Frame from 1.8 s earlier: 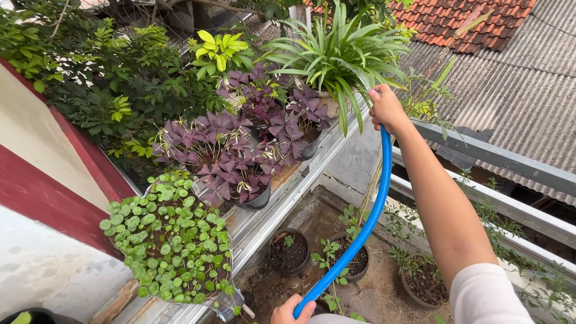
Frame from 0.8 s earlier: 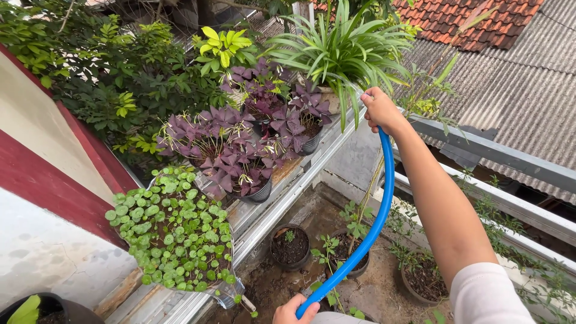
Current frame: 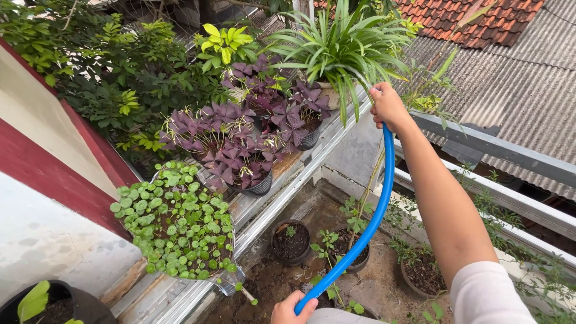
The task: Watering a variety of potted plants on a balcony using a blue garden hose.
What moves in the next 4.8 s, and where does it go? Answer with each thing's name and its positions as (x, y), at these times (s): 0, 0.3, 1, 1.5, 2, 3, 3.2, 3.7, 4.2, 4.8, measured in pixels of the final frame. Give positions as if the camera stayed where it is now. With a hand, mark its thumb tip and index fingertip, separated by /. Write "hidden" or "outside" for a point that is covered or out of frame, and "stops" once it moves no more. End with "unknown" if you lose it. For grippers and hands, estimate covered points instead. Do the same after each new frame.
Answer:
blue garden hose: (371, 229) (374, 234) (375, 244) (375, 245) (379, 251) (381, 274) (378, 275) (381, 278) (376, 276) (373, 275)
left hand: (316, 297)/(306, 310) (318, 302)/(307, 314) (317, 312)/outside (315, 314)/outside (316, 318)/outside outside outside outside outside outside
right hand: (373, 89)/(371, 95) (380, 91)/(378, 97) (380, 94)/(378, 100) (393, 95)/(390, 100) (407, 102)/(404, 107) (391, 118)/(390, 124) (398, 115)/(396, 121) (403, 122)/(399, 127) (390, 116)/(387, 122) (403, 119)/(398, 124)

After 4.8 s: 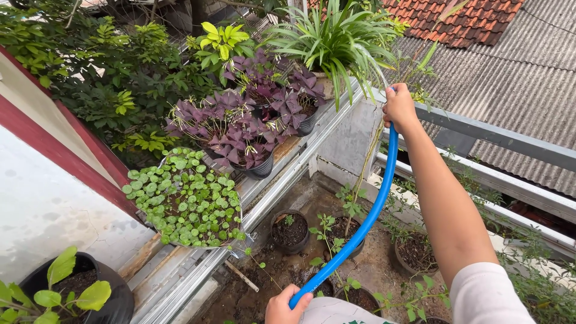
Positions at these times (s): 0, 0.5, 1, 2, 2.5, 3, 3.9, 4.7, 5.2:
blue garden hose: (369, 222) (370, 225) (370, 227) (373, 236) (378, 238) (380, 243) (385, 257) outside outside
left hand: (311, 292)/(301, 301) (311, 295)/(300, 305) (309, 300)/(300, 309) (313, 305)/(303, 313) (314, 309)/(304, 316) (314, 312)/(304, 319) outside outside outside
right hand: (391, 87)/(387, 93) (378, 89)/(375, 95) (383, 89)/(381, 94) (376, 93)/(373, 98) (373, 100)/(371, 105) (390, 104)/(387, 109) (393, 111)/(390, 116) (398, 220)/(395, 215) (357, 286)/(355, 285)

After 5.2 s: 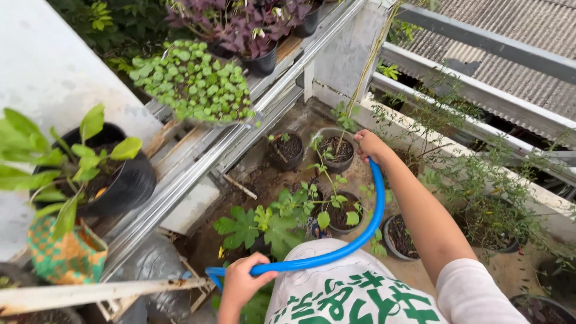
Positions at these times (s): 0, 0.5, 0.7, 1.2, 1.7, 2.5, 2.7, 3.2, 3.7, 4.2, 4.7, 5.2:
blue garden hose: (353, 247) (329, 281) (336, 274) (376, 276) (392, 276) (386, 277) (391, 275) (391, 275) (397, 274) (402, 276) (398, 276) (398, 273)
left hand: (277, 272)/(270, 270) (253, 320)/(246, 318) (258, 323)/(252, 323) (299, 305)/(294, 306) (313, 301)/(308, 299) (316, 309)/(310, 304) (316, 310)/(310, 306) (318, 312)/(312, 307) (325, 306)/(321, 301) stops
right hand: (356, 137)/(354, 140) (348, 161)/(343, 163) (359, 166)/(357, 167) (407, 176)/(406, 179) (414, 177)/(409, 180) (407, 158)/(403, 162) (405, 159)/(402, 163) (403, 153)/(400, 158) (417, 157)/(413, 161) (422, 159)/(420, 163) (417, 156)/(413, 160) (424, 155)/(421, 158)

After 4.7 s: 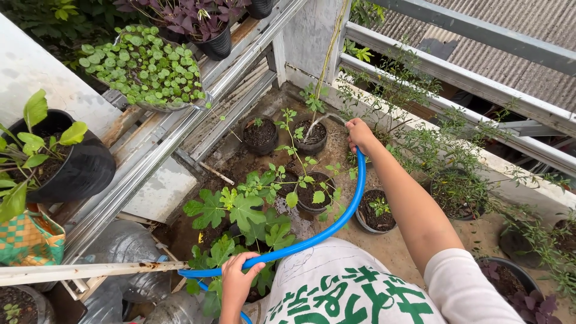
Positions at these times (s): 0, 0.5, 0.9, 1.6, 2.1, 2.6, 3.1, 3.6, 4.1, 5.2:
blue garden hose: (328, 232) (328, 230) (325, 231) (332, 230) (336, 231) (337, 231) (334, 234) (332, 232) (341, 231) (359, 236)
left hand: (263, 263)/(260, 259) (262, 263)/(260, 259) (261, 263)/(259, 259) (263, 259)/(261, 257) (266, 257)/(264, 255) (265, 257)/(263, 255) (261, 258)/(259, 255) (260, 256)/(258, 254) (266, 252)/(265, 249) (284, 242)/(281, 241)
right hand: (349, 124)/(346, 128) (355, 122)/(353, 126) (354, 121)/(353, 125) (363, 126)/(361, 131) (372, 131)/(370, 135) (368, 130)/(365, 133) (361, 137)/(358, 142) (364, 138)/(360, 142) (384, 137)/(381, 141) (428, 169)/(421, 170)

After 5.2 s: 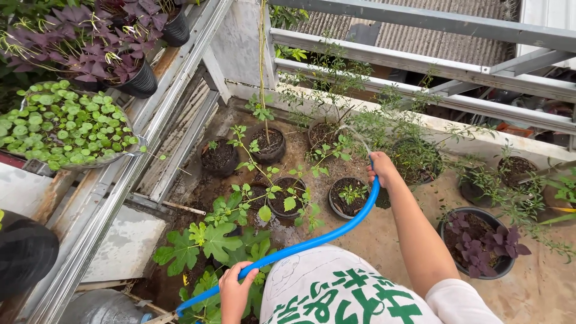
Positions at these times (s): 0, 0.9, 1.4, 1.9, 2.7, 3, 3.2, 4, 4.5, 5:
blue garden hose: (328, 238) (324, 237) (323, 237) (323, 238) (324, 237) (324, 235) (324, 235) (321, 233) (316, 231) (330, 240)
left hand: (256, 268)/(254, 267) (251, 268)/(250, 266) (254, 269)/(252, 268) (256, 272)/(254, 270) (259, 273)/(256, 272) (257, 272)/(255, 271) (257, 270)/(255, 270) (254, 270)/(252, 269) (243, 278)/(240, 276) (260, 286)/(256, 277)

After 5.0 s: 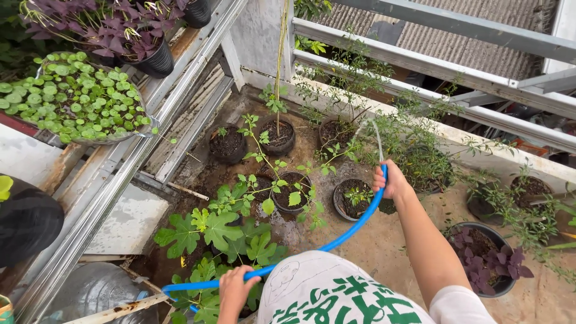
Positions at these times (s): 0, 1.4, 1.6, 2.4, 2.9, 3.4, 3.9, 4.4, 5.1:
blue garden hose: (335, 244) (346, 253) (335, 264) (312, 303) (316, 300) (316, 298) (319, 294) (324, 293) (321, 312)
left hand: (259, 281)/(255, 272) (286, 303)/(288, 301) (281, 313)/(284, 310) outside outside outside outside outside outside
right hand: (378, 163)/(385, 173) (374, 173)/(378, 182) (360, 178)/(365, 188) (337, 203)/(339, 213) (336, 207)/(339, 218) (336, 209)/(337, 218) (339, 210)/(341, 219) (333, 223)/(335, 234) (334, 231)/(335, 241)

